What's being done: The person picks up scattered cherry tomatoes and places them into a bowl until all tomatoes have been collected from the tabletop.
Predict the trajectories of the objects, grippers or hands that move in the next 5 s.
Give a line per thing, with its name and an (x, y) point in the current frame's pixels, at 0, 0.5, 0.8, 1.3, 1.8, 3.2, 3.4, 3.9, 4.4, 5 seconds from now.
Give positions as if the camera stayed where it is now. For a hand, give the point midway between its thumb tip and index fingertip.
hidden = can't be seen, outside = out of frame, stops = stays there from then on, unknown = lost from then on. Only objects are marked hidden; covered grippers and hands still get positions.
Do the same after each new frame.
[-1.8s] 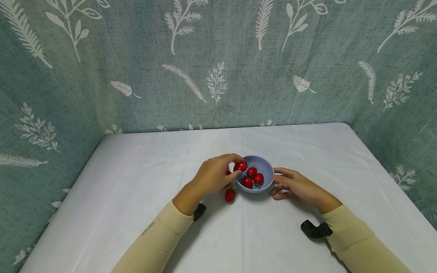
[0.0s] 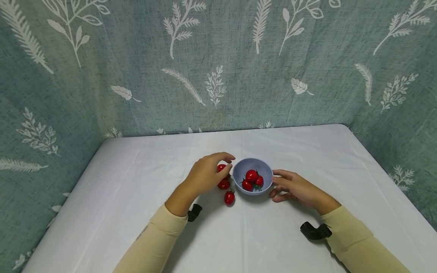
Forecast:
red cherry tomato: (211, 180) (211, 180) (211, 180) (211, 180) (211, 179) (221, 174) (223, 174) (227, 176) (233, 172) (240, 176)
left hand: (227, 163) (212, 164) (210, 170) (208, 179) (207, 181) (217, 176) (218, 176) (222, 178) (228, 174) (235, 177)

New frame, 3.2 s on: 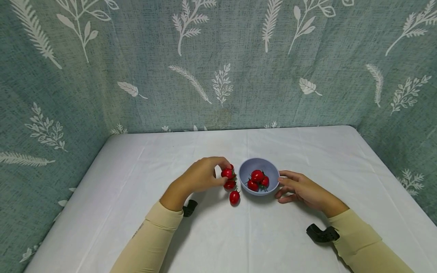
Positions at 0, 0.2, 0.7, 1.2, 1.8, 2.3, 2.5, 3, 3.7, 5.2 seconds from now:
red cherry tomato: (227, 174) (229, 174) (233, 176) (239, 172) (246, 176) (248, 179) (248, 179) (250, 181) stops
left hand: (223, 175) (224, 176) (228, 177) (234, 173) (241, 177) (244, 177) (244, 178) (245, 180) (244, 180) (222, 163)

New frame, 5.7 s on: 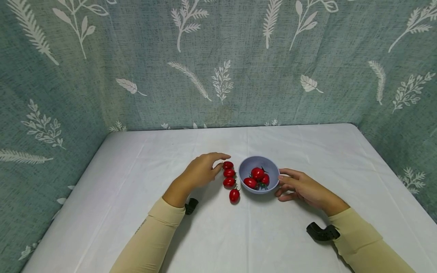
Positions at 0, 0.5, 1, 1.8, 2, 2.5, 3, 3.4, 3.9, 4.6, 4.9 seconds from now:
red cherry tomato: (228, 165) (227, 166) (224, 168) (225, 169) (225, 169) (226, 166) (227, 164) (232, 162) (239, 165) (248, 167) (251, 169)
left hand: (221, 162) (222, 167) (219, 169) (219, 170) (219, 170) (220, 167) (221, 164) (225, 163) (233, 166) (242, 168) (244, 170)

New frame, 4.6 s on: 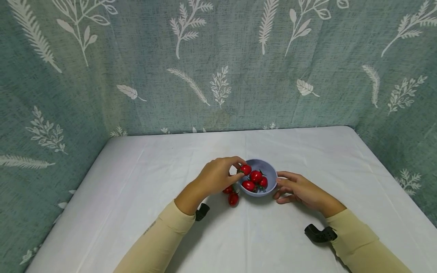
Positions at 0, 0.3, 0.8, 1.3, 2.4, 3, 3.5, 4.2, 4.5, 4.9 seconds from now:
left hand: (240, 171) (242, 173) (245, 175) (245, 174) (227, 168) (225, 175) (225, 178) (223, 178) (224, 179) (224, 175)

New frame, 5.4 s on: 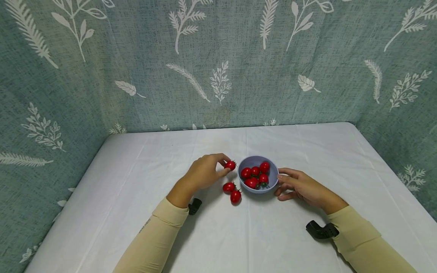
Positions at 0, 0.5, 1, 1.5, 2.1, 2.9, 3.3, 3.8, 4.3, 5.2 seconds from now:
red cherry tomato: (230, 165) (230, 161) (235, 159) (242, 164) (249, 167) (258, 171) stops
left hand: (225, 167) (225, 162) (229, 161) (237, 164) (243, 167) (252, 171) (253, 172) (253, 172) (251, 171) (235, 170)

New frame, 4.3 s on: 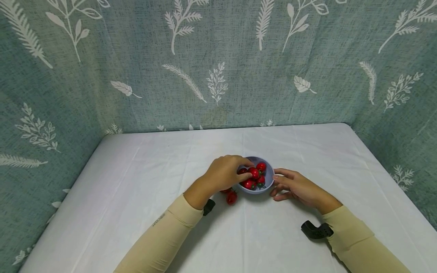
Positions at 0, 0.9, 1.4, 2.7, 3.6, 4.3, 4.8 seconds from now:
left hand: (247, 171) (231, 170) (225, 176) (222, 186) (222, 187) (223, 183) (223, 183)

